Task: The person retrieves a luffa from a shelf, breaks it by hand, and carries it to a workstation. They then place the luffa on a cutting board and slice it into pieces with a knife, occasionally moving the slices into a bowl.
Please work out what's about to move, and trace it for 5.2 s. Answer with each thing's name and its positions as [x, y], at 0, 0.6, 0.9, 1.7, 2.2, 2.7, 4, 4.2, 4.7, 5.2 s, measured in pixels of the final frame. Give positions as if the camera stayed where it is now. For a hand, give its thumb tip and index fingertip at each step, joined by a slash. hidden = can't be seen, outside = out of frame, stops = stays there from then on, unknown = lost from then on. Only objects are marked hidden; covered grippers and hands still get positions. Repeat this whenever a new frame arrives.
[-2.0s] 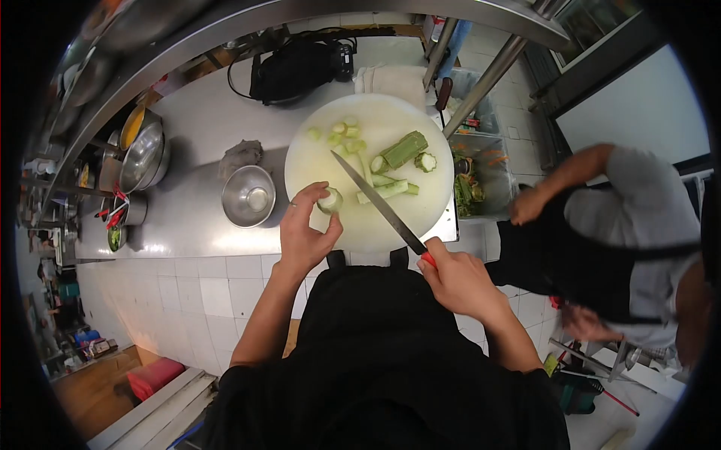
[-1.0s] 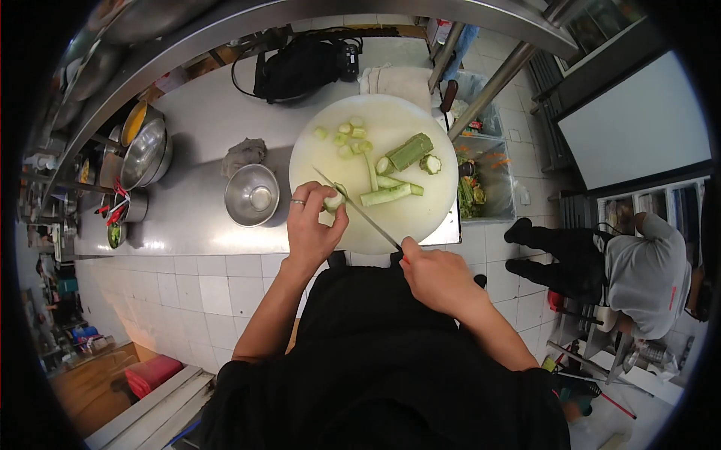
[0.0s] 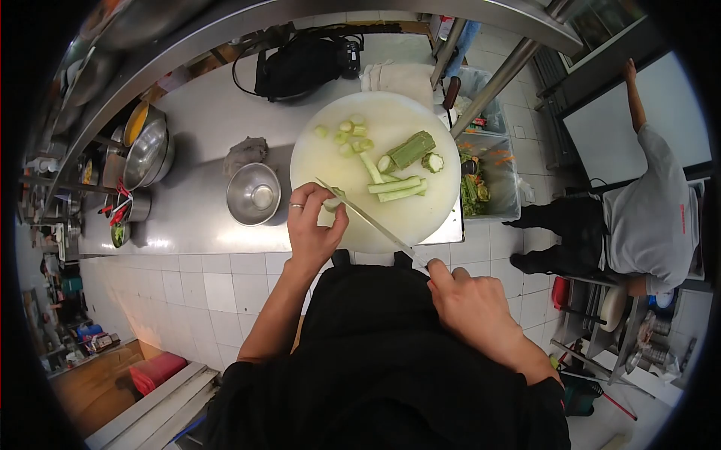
red-handled kitchen knife: [381, 228] [376, 229] [397, 220] [377, 218] [380, 227] [370, 221] [404, 229] [394, 224] [386, 226] [379, 221]
left hand: [339, 207]/[331, 196] [338, 208]/[334, 196] [334, 209]/[331, 195] [334, 199]/[327, 190] [329, 201]/[325, 191] [328, 200]/[320, 188] [317, 209]/[306, 197] [326, 227]/[319, 206] [337, 213]/[335, 197] [334, 214]/[330, 199]
right hand: [436, 285]/[443, 279] [405, 262]/[413, 257] [424, 270]/[434, 265] [423, 263]/[429, 258] [411, 262]/[419, 256] [417, 272]/[427, 266] [427, 265]/[437, 264] [425, 272]/[436, 264] [419, 269]/[429, 263] [417, 272]/[426, 263]

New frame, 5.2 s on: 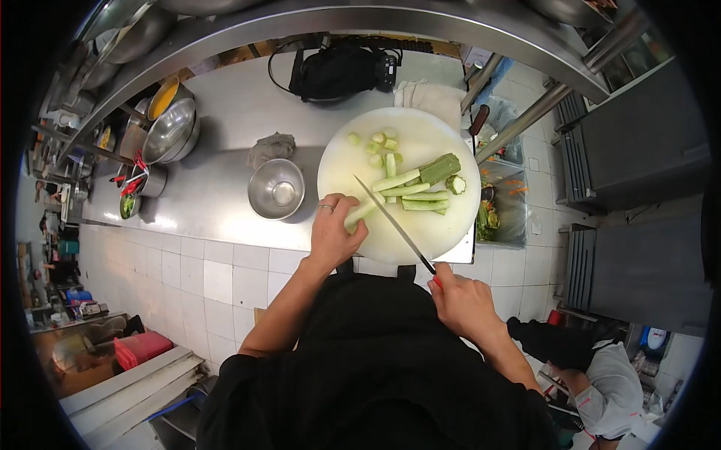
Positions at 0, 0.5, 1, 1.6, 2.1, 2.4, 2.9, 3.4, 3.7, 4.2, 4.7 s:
red-handled kitchen knife: [402, 233] [393, 228] [382, 231] [382, 249] [413, 216] [424, 215] [412, 226] [380, 251] [408, 243] [416, 227] [413, 240]
luffa section: [363, 210] [358, 214] [351, 222] [344, 224] hidden hidden hidden hidden hidden hidden hidden
luffa section: [438, 169] [438, 169] [438, 169] [438, 169] [438, 169] [438, 169] [438, 169] [449, 165] [445, 149] [372, 215] [373, 218]
handful of peeled luffa chunks: hidden hidden [370, 203] [370, 203] [372, 206] [378, 200] [284, 184] [279, 192] stops
left hand: [358, 220]/[357, 205] [354, 223]/[352, 208] [350, 224]/[347, 211] [346, 228]/[342, 218] [380, 217]/[368, 190] [384, 208]/[378, 193] [294, 182]/[280, 169] [448, 174]/[445, 133] [443, 162]/[447, 121] [372, 231]/[369, 211] [376, 225]/[370, 209]
right hand: [433, 286]/[442, 278] [422, 272]/[432, 267] [408, 267]/[419, 262] [416, 289]/[427, 282] [426, 262]/[434, 264] [431, 265]/[436, 267] [424, 275]/[430, 273] [402, 279]/[407, 270] [424, 273]/[424, 268] [436, 273]/[430, 273] [453, 295]/[460, 283]

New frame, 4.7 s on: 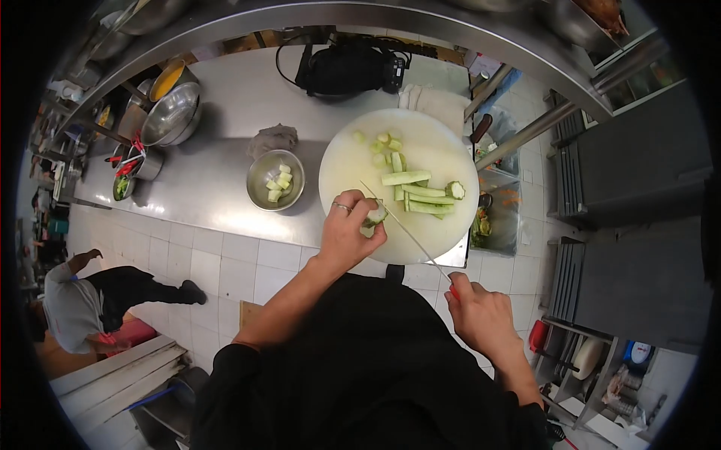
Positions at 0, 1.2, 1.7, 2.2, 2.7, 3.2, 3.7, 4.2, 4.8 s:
red-handled kitchen knife: [413, 240] [398, 238] [389, 233] [388, 239] [389, 227] [388, 235] [380, 230] [381, 231] [376, 221]
luffa section: [374, 216] [362, 215] [358, 216] [345, 216] [348, 212] [345, 210] [347, 212] [333, 205] [333, 205]
left hand: [377, 223]/[373, 207] [369, 223]/[361, 209] [360, 226]/[357, 210] [356, 220]/[347, 207] [352, 217]/[347, 207] [351, 215]/[346, 205] [349, 218]/[346, 207] [341, 210]/[334, 200] [340, 208]/[333, 201]
right hand: [450, 296]/[457, 285] [441, 293]/[449, 283] [412, 269]/[422, 264] [432, 291]/[439, 282] [421, 265]/[426, 259] [424, 286]/[433, 278] [406, 268]/[415, 262] [423, 282]/[433, 275] [410, 257]/[416, 253]

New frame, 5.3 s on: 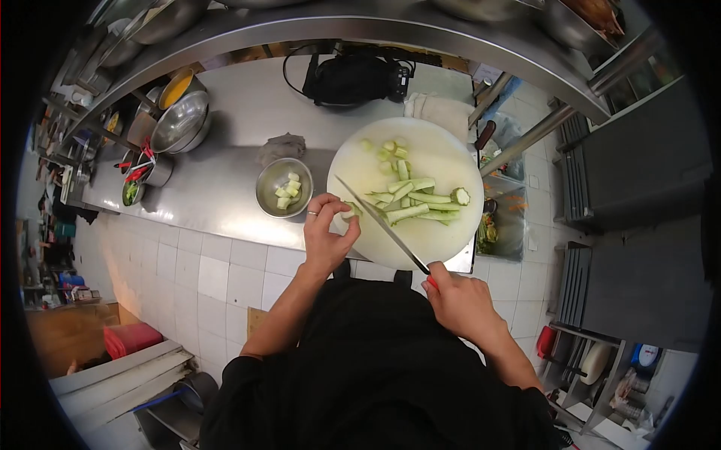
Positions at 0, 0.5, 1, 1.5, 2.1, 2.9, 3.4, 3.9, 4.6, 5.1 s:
red-handled kitchen knife: [391, 233] [391, 238] [407, 227] [400, 262] [403, 241] [395, 244] [401, 234] [402, 237] [424, 237] [408, 241]
luffa section: [348, 211] [347, 213] [346, 208] [313, 191] [356, 212] [354, 212] [362, 211] [354, 214] [383, 230] [367, 216]
left hand: [352, 218]/[346, 209] [354, 218]/[349, 211] [350, 214]/[344, 203] [316, 190]/[305, 182] [362, 217]/[357, 207] [358, 217]/[354, 208] [360, 219]/[359, 209] [357, 216]/[356, 208] [376, 238]/[384, 221] [369, 225]/[363, 206]
right hand: [426, 285]/[436, 278] [432, 276]/[435, 271] [424, 267]/[433, 267] [431, 293]/[439, 288] [439, 290]/[448, 282] [424, 281]/[434, 277] [438, 285]/[449, 279] [440, 285]/[451, 280] [449, 287]/[458, 282] [438, 291]/[446, 283]

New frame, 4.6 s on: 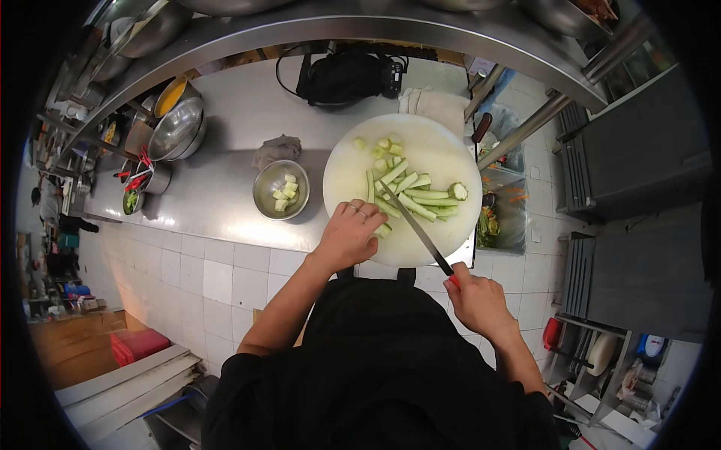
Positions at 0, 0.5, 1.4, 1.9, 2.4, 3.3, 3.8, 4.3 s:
red-handled kitchen knife: [421, 234] [405, 239] [410, 237] [408, 246] [418, 259] [404, 250] [394, 250] [390, 255]
luffa section: [380, 228] [363, 215] [364, 219] [358, 218] [353, 220] [361, 224] [354, 230] [350, 234]
left hand: [373, 236]/[381, 220] [366, 224]/[359, 205] [369, 220]/[366, 211] [360, 222]/[357, 214] [347, 222]/[342, 209] [359, 229]/[355, 218] [353, 235]/[348, 226] [350, 242]/[341, 232]
right hand: [448, 284]/[457, 279] [436, 289]/[445, 280] [450, 288]/[458, 280] [445, 286]/[454, 278] [451, 292]/[459, 287] [434, 289]/[442, 282] [428, 287]/[435, 278] [426, 289]/[431, 280]

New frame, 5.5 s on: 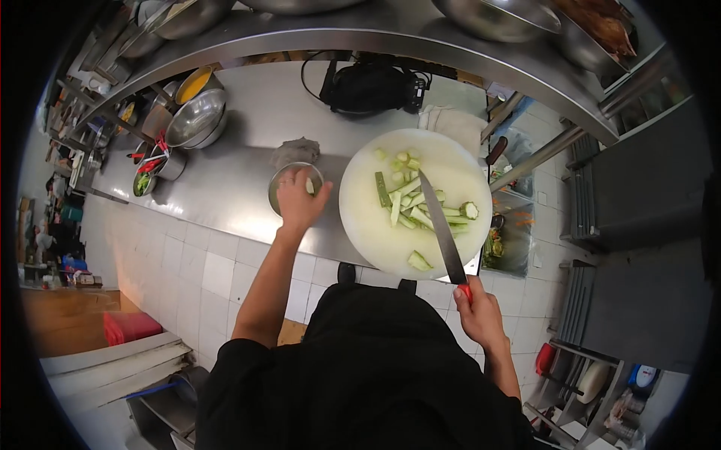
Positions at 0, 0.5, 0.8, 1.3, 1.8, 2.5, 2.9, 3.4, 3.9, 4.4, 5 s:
red-handled kitchen knife: [445, 240] [491, 245] [476, 262] [452, 270] [478, 276] [532, 277] [522, 256] [477, 264] [452, 296] [521, 321] [428, 218]
bunch of luffa peel strips: [416, 206] [439, 215] [439, 219] [447, 223] [474, 218] [499, 246] stops
round luffa end piece: [469, 210] [469, 210] [469, 210] [469, 210] [469, 210] [469, 210] [469, 210] [422, 232] [432, 231] hidden hidden
few luffa peel scraps: hidden hidden hidden hidden [409, 226] [409, 226] [410, 243] [420, 244] [441, 246] hidden hidden
left hand: [329, 185]/[312, 169] [433, 258]/[428, 199] [445, 247]/[440, 181] [470, 234]/[463, 201] [500, 234]/[505, 206] [520, 244]/[535, 215] [429, 271]/[407, 210] [443, 252]/[419, 205] [451, 244]/[448, 223] [528, 226]/[534, 210] [385, 265]/[380, 251]
right hand: [458, 291]/[463, 282] [490, 290]/[498, 281] [478, 300]/[479, 296] [454, 289]/[448, 287] [474, 296]/[467, 291] [522, 297]/[523, 296] [524, 297]/[531, 282] [502, 297]/[501, 279] [458, 315]/[452, 314] [498, 354]/[503, 342] [445, 253]/[445, 238]

